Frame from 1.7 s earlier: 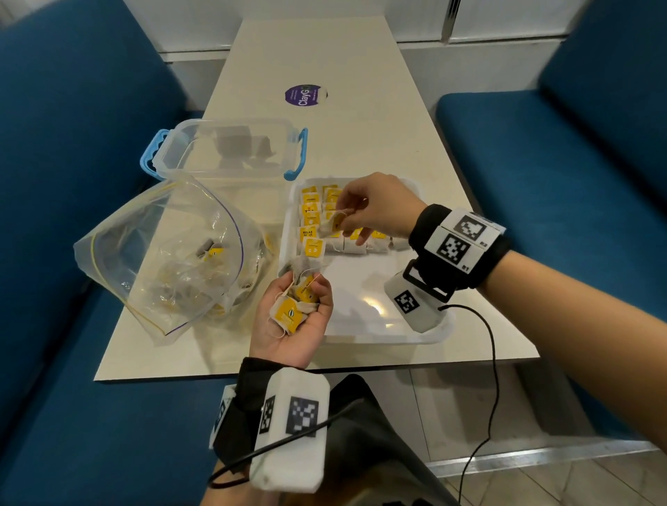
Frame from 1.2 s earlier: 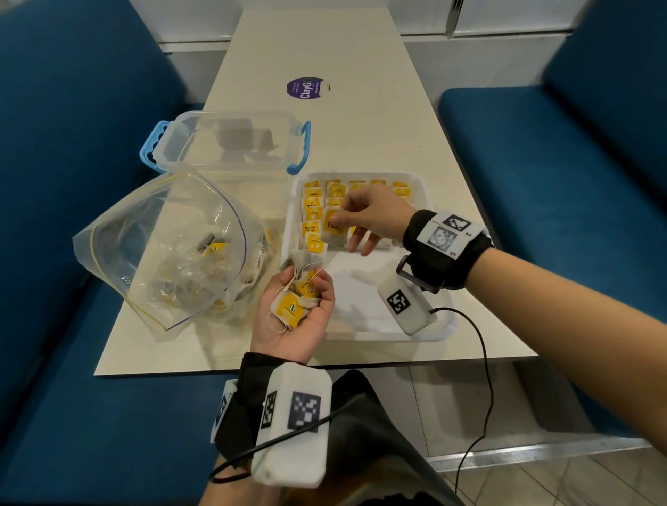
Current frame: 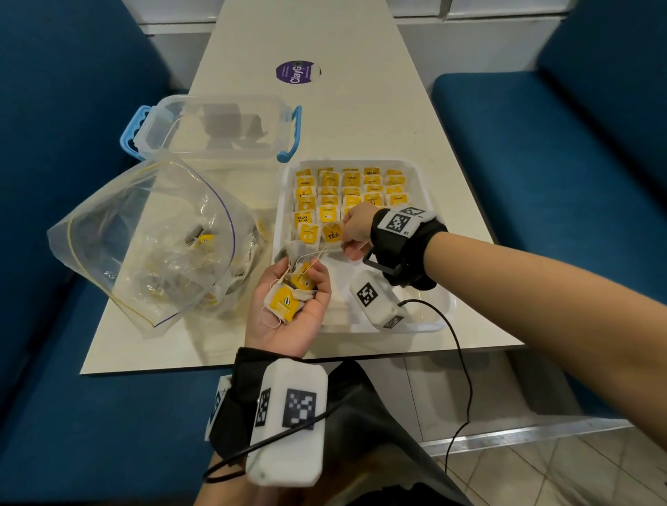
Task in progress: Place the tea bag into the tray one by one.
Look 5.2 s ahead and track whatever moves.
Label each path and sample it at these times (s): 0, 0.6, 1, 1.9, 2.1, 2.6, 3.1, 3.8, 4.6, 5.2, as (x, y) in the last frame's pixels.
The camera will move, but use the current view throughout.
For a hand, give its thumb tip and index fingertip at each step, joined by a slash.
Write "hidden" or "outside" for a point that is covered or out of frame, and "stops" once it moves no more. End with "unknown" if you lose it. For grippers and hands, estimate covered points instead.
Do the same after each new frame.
bunch of tea bags: hidden hidden (296, 279) (313, 270) (326, 275) (332, 285) (337, 288) (333, 267) (311, 276) (300, 279)
tea bag with yellow tag: hidden hidden hidden hidden hidden hidden hidden (330, 213) (361, 188) (360, 219)
right hand: (341, 238)/(341, 230) (340, 241)/(341, 233) (339, 238)/(340, 234) (316, 203)/(319, 205) (331, 233)/(327, 220) (333, 294)/(314, 274) (340, 290)/(318, 290) (332, 211)/(340, 199) (359, 178)/(366, 177) (372, 220)/(374, 215)

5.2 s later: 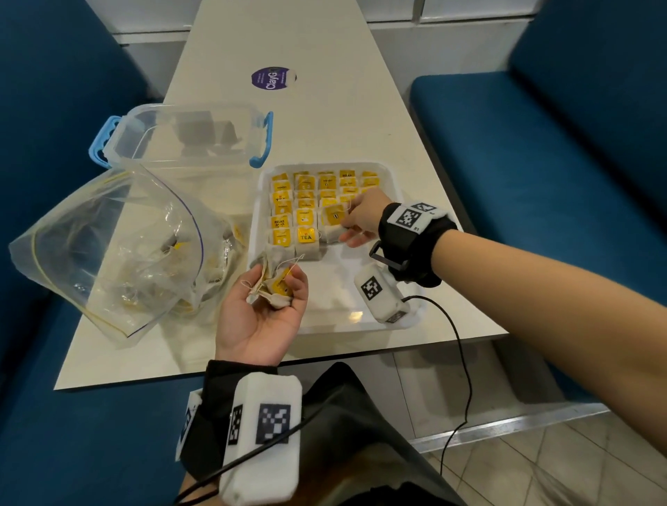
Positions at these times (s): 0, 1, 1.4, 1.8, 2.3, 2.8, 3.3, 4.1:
bunch of tea bags: (273, 282) (278, 278) (282, 276) (283, 270) (312, 262) (310, 270) (305, 283) hidden
tea bag with yellow tag: (333, 220) (332, 237) stops
tea bag with yellow tag: hidden hidden hidden hidden hidden hidden (324, 260) (300, 277)
left hand: (264, 262)/(282, 253) (266, 256)/(286, 247) (272, 254)/(291, 246) (275, 244)/(295, 238) (301, 239)/(327, 228) (303, 243)/(330, 231) (309, 247)/(332, 232) (299, 242)/(322, 236)
right hand: (346, 220)/(347, 216) (333, 241)/(340, 241) (342, 244)/(344, 236) (322, 213)/(330, 216) (310, 245)/(302, 227) (319, 262)/(312, 261) (315, 238)/(312, 239) (294, 249)/(290, 251)

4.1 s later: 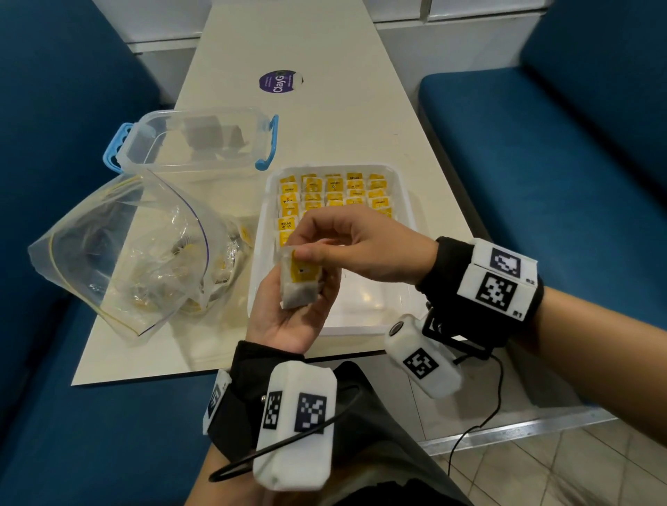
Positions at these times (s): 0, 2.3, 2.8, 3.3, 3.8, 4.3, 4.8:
bunch of tea bags: hidden (287, 279) (289, 276) (294, 271) (317, 274) (321, 273) (318, 281)
tea bag with yellow tag: (301, 278) hidden hidden (361, 241) stops
left hand: (301, 243)/(324, 236) (288, 252)/(309, 248) (288, 256)/(313, 249) (300, 246)/(322, 243) (317, 243)/(331, 233) (321, 244)/(340, 236) (318, 243)/(334, 230)

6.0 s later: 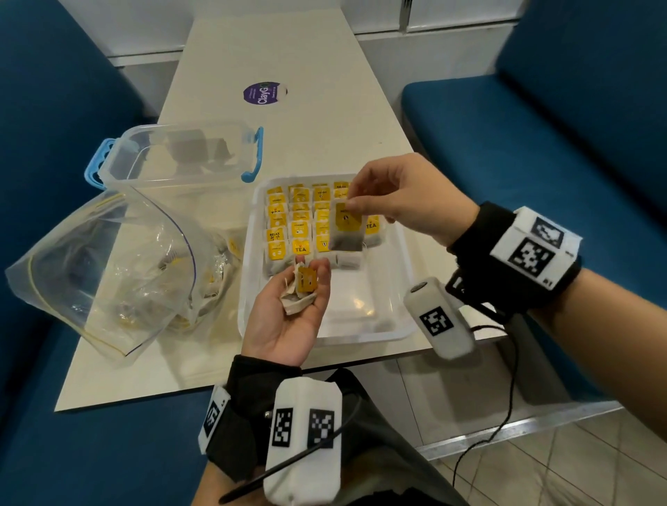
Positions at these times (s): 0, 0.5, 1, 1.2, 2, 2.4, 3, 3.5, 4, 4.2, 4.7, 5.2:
bunch of tea bags: (300, 287) (295, 293) (292, 292) (290, 289) (288, 288) (286, 286) (278, 283) (278, 283) (273, 290) (265, 293) (223, 312) (227, 329)
tea bag with yellow tag: (347, 226) (377, 237) (375, 251) (373, 250) (368, 244) stops
tea bag with yellow tag: hidden hidden hidden hidden hidden hidden hidden (293, 271) (293, 260) (287, 233) (293, 249) (280, 271)
left hand: (298, 261)/(310, 252) (291, 268)/(302, 259) (295, 275)/(300, 259) (293, 273)/(298, 256) (288, 262)/(294, 256) (281, 262)/(293, 250) (277, 259)/(293, 243) (276, 258)/(290, 245) (276, 258)/(302, 238) (266, 260)/(290, 241) (235, 281)/(237, 266) (230, 300)/(235, 287)
right hand: (343, 204)/(349, 202) (382, 230)/(376, 223) (379, 246)/(374, 237) (376, 248)/(372, 237) (369, 230)/(369, 222) (333, 203)/(342, 202) (290, 275)/(290, 259) (297, 264)/(280, 244) (292, 246)/(288, 240) (284, 219)/(281, 210) (288, 241)/(290, 234) (279, 260)/(276, 264)

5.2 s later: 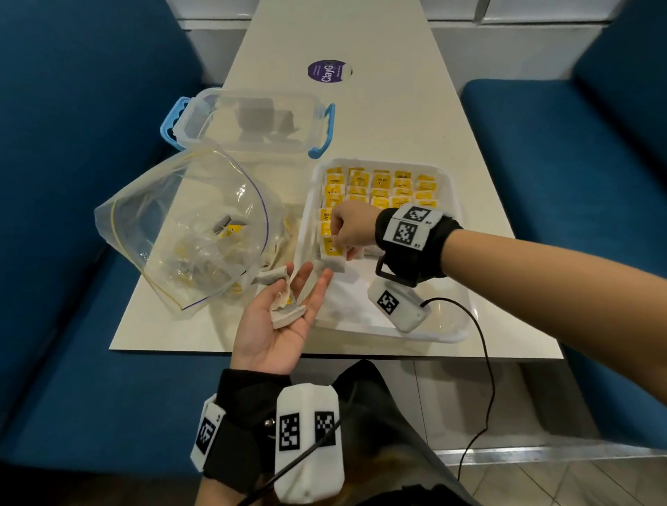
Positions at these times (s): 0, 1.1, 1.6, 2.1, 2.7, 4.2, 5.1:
bunch of tea bags: (283, 300) (284, 299) (313, 289) (325, 277) (328, 252) hidden hidden
tea bag with yellow tag: hidden hidden hidden hidden hidden (344, 244) (347, 215)
tea bag with yellow tag: hidden hidden hidden hidden hidden (334, 273) (309, 278)
left hand: (289, 273)/(297, 261) (290, 271)/(301, 258) (317, 258)/(333, 247) (328, 243)/(332, 227) (313, 226)/(345, 223) (325, 243)/(356, 239) (298, 250)/(309, 261)
right hand: (336, 241)/(333, 245) (328, 240)/(335, 234) (301, 251)/(304, 239) (322, 298)/(321, 280) (354, 239)/(319, 223) (323, 253)/(346, 239) (350, 205)/(347, 200)

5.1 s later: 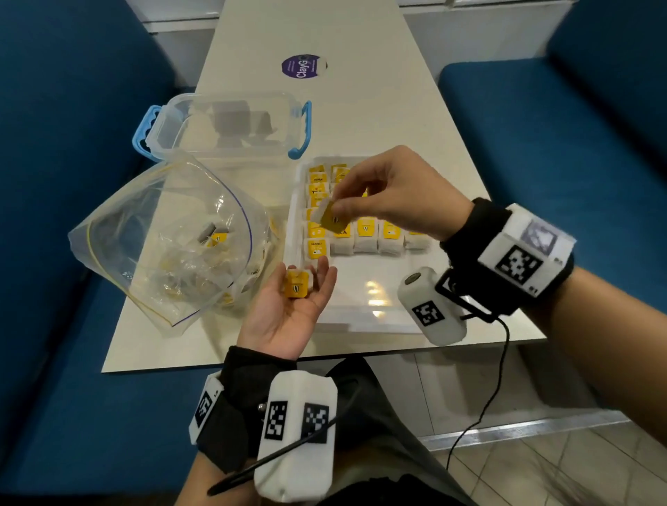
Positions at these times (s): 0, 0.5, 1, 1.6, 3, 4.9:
tea bag with yellow tag: (330, 216) (342, 231) (344, 237) (344, 231) (341, 251) (338, 248)
right hand: (332, 206)/(330, 201) (339, 215)/(347, 219) (346, 229)/(347, 227) (356, 229)/(353, 223) (351, 246)/(356, 243) unknown

